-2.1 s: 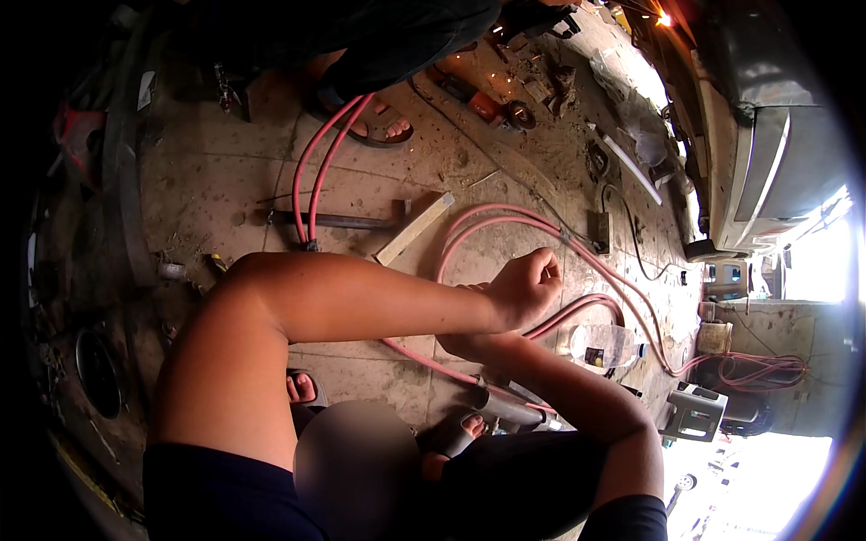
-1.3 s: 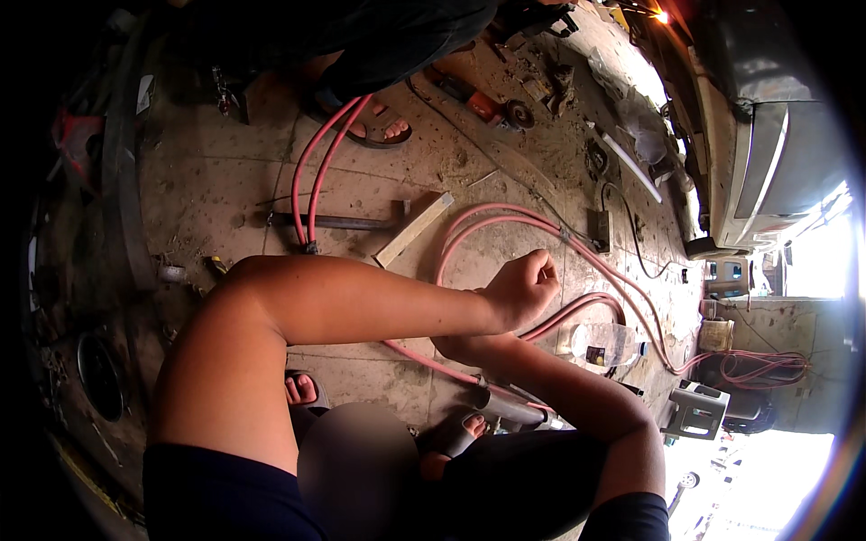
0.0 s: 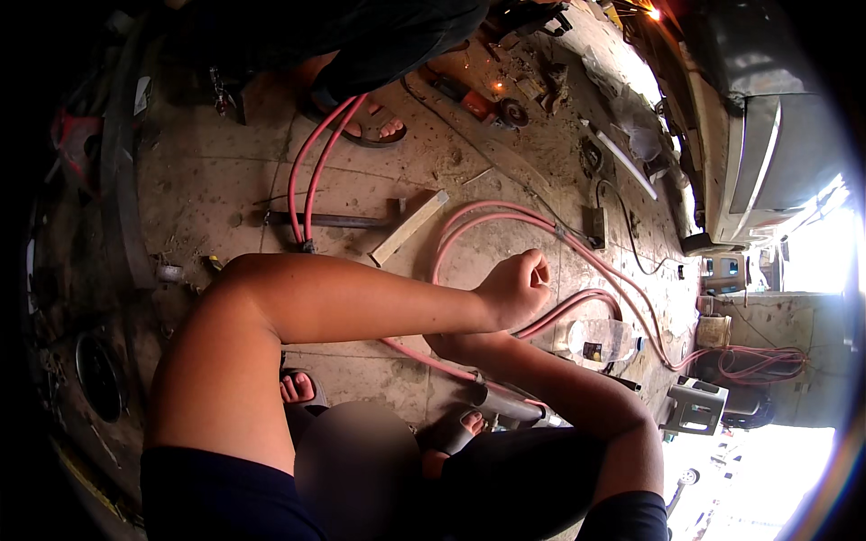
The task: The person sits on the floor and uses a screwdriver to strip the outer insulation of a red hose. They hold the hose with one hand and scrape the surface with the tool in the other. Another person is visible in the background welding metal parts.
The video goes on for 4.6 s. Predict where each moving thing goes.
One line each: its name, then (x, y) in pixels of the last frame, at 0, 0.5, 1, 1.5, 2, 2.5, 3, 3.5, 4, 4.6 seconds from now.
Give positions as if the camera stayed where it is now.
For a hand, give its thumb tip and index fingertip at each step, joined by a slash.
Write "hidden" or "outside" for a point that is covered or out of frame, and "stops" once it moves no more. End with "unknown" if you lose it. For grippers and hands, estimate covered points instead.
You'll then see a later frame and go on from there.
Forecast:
black and yellow screwdriver: hidden (444, 301) (532, 245) (529, 251) (527, 249) stops
left hand: (543, 290)/(541, 280) (497, 395)/(511, 393) (423, 384)/(441, 379) (406, 369)/(425, 366) (409, 361)/(427, 360) (412, 360)/(426, 356) (414, 358)/(424, 354) (411, 353)/(421, 347) (416, 352)/(432, 343) (413, 352)/(429, 344)
right hand: (436, 326)/(426, 304) (465, 301)/(471, 291) (541, 253)/(548, 250) (537, 259)/(543, 254) (539, 258)/(544, 254) (538, 258)/(543, 252) (537, 260)/(542, 255) (530, 253)/(537, 253) (534, 262)/(538, 257) (531, 264)/(536, 257)

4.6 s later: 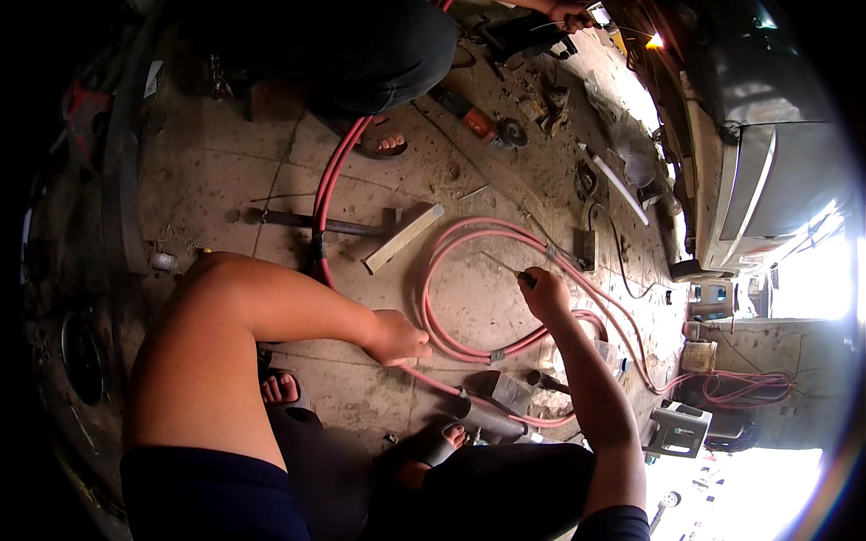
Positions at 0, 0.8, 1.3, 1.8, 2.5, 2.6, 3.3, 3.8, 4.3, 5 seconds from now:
black and yellow screwdriver: (511, 269) (511, 271) (511, 268) (504, 255) (498, 254) (499, 254) (498, 254) (498, 252) (496, 242) (534, 298)
left hand: (399, 361)/(415, 354) (394, 356)/(405, 350) (391, 353)/(400, 347) (390, 352)/(399, 345) (387, 350)/(396, 345) (387, 351)/(396, 345) (387, 352)/(395, 345) (387, 353)/(396, 346) (389, 358)/(398, 351) (395, 355)/(402, 349)
right hand: (520, 281)/(525, 275) (519, 283)/(525, 279) (521, 283)/(528, 276) (512, 272)/(518, 261) (507, 267)/(513, 261) (507, 267)/(512, 261) (505, 268)/(510, 260) (504, 263)/(509, 257) (505, 249)/(511, 250) (545, 304)/(556, 305)

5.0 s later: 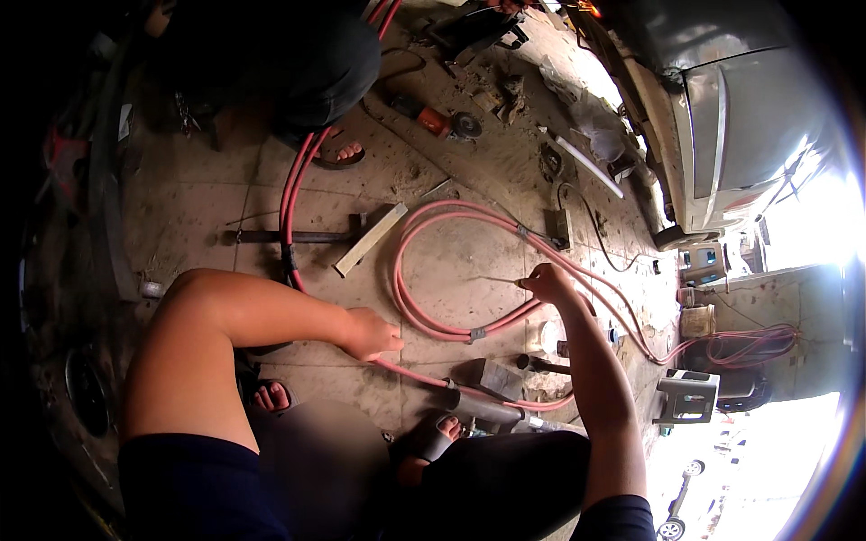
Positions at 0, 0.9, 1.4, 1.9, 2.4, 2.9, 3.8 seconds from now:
black and yellow screwdriver: (509, 281) (490, 305) (485, 310) (370, 365) (349, 387) (339, 381) (320, 386)
left hand: (376, 353)/(383, 346) (368, 352)/(378, 344) (375, 344)/(382, 336) (394, 254)/(391, 252) (389, 272)/(387, 267) (384, 275)/(382, 271) (371, 277)/(369, 274)
right hand: (520, 285)/(532, 285) (515, 293)/(526, 301) (503, 309)/(517, 309) (392, 369)/(407, 367) (372, 388)/(380, 380) (355, 383)/(369, 374) (349, 399)/(347, 389)

